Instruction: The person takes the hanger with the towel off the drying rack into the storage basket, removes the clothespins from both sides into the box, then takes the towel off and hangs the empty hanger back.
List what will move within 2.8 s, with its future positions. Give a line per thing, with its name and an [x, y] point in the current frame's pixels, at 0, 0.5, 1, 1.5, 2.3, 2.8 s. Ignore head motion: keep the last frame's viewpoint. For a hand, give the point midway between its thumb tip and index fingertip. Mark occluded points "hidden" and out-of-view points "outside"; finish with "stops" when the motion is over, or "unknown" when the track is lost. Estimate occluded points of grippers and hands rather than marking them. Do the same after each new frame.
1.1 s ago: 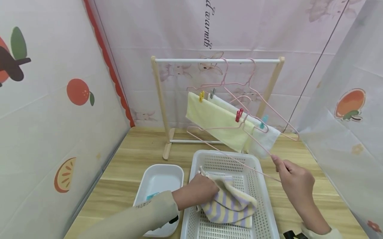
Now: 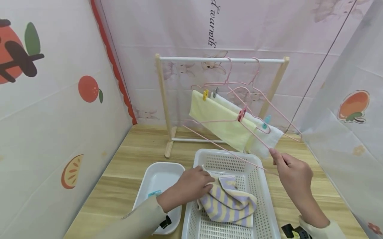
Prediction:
pink wire hanger: [236, 135] [226, 123] [213, 112] [206, 97] [190, 92] [184, 99]
left hand: [210, 182] [169, 114] [158, 75] [160, 50] [163, 53] [164, 55]
right hand: [270, 160] [259, 148] [248, 135] [233, 115] [213, 109] [207, 116]

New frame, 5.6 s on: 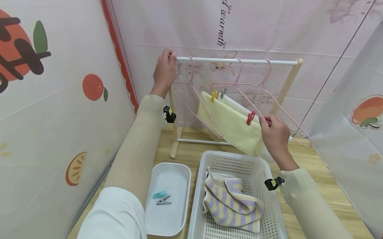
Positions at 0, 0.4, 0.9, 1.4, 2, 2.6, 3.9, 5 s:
pink wire hanger: [236, 98] [239, 94] [247, 96] [260, 105] [278, 120] [298, 137] [290, 166] [260, 160]
pale yellow towel: [231, 123] [235, 121] [242, 126] [257, 135] [276, 149] [300, 173] [308, 203] [283, 200]
yellow clothespin: [214, 96] [217, 90] [220, 93] [230, 99] [244, 110] [255, 123] [247, 158] [224, 161]
red clothespin: [251, 118] [255, 114] [265, 119] [281, 132] [299, 151] [322, 172] [327, 197] [294, 186]
left hand: [173, 54] [173, 54] [172, 54] [172, 54] [173, 51] [170, 54] [231, 156] [222, 162]
right hand: [259, 118] [264, 114] [276, 120] [294, 136] [317, 157] [347, 179] [351, 201] [312, 187]

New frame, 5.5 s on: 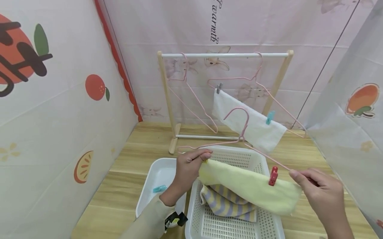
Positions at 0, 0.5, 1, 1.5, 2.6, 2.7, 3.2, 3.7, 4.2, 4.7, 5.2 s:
pink wire hanger: [241, 151] [237, 151] [239, 150] [240, 151] [238, 151] [239, 150] [237, 151] [235, 151] [233, 151] [234, 149] [238, 150]
pale yellow towel: [249, 186] [242, 183] [243, 180] [243, 180] [248, 184] [252, 186] [258, 192] [260, 194] [258, 193] [255, 190] [246, 185]
yellow clothespin: [206, 160] [178, 162] [164, 181] [163, 187] [167, 194] stops
red clothespin: [273, 176] [269, 174] [271, 174] [272, 175] [271, 175] [271, 175] [271, 174] [271, 172] [266, 180] [267, 173] [239, 159]
left hand: [207, 154] [177, 159] [165, 181] [164, 188] [235, 168] [242, 168] [266, 171] [270, 179] [269, 178] [268, 173] [240, 163]
right hand: [289, 176] [284, 176] [287, 174] [289, 175] [287, 175] [287, 176] [285, 176] [283, 176] [281, 177] [281, 176] [284, 176]

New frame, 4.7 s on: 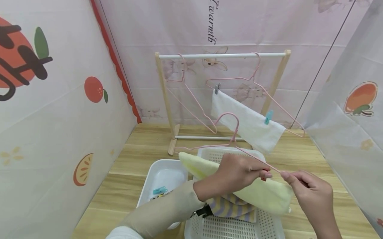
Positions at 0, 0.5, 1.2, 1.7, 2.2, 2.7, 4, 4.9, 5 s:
pink wire hanger: [232, 150] [236, 151] [237, 151] [237, 151] [237, 152] [239, 151] [241, 150] stops
pale yellow towel: [254, 191] [245, 186] [238, 181] [238, 181] [238, 182] [239, 181] [245, 183] stops
red clothespin: [264, 175] [237, 161] [170, 162] [162, 181] [165, 188] hidden [163, 191] stops
left hand: [267, 174] [238, 165] [173, 165] [164, 185] [164, 190] [169, 180] [226, 165] [222, 186] [221, 190]

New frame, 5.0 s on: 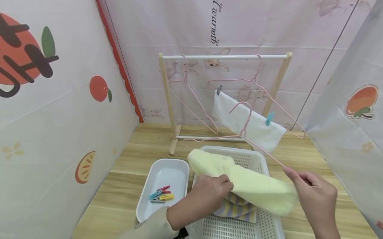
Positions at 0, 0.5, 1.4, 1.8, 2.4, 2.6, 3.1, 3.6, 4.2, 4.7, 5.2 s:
pink wire hanger: [242, 148] [238, 143] [236, 144] [237, 145] [239, 146] [242, 145] [253, 131] [264, 110] [254, 103] [239, 98] [228, 92]
pale yellow towel: [245, 181] [241, 184] [244, 191] [246, 191] [241, 209] [241, 209] [240, 208] [232, 203] stops
left hand: [222, 189] [219, 207] [231, 166] [228, 177] [222, 195] [224, 198] [221, 191] [189, 137] [159, 71] [158, 47] [160, 48]
right hand: [285, 175] [278, 170] [273, 173] [275, 173] [279, 172] [280, 171] [289, 165] [301, 150] [288, 136] [269, 122] [256, 108]

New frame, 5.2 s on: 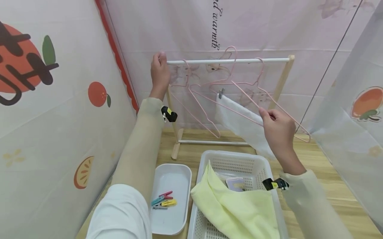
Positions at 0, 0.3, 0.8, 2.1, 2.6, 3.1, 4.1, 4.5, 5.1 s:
pink wire hanger: [229, 96] [221, 89] [213, 94] [211, 100] stops
pink wire hanger: [257, 98] [257, 98] [257, 98] [257, 98] [257, 98] [257, 98] [256, 99] [259, 95] [272, 99]
white towel: [247, 124] [247, 124] [247, 124] [247, 124] [247, 124] [242, 125] [243, 127] [244, 126] [253, 130]
gray clothespin: [221, 94] [221, 94] [221, 94] [221, 94] [221, 94] [217, 94] [220, 93] [222, 89] [228, 90]
turquoise clothespin: [273, 123] [273, 123] [273, 123] [273, 123] [273, 123] [271, 122] [270, 124] [273, 123] [286, 131]
right hand: [258, 112] [248, 106] [238, 109] [249, 114] [282, 109] [285, 114] [286, 118] [290, 116] [308, 126]

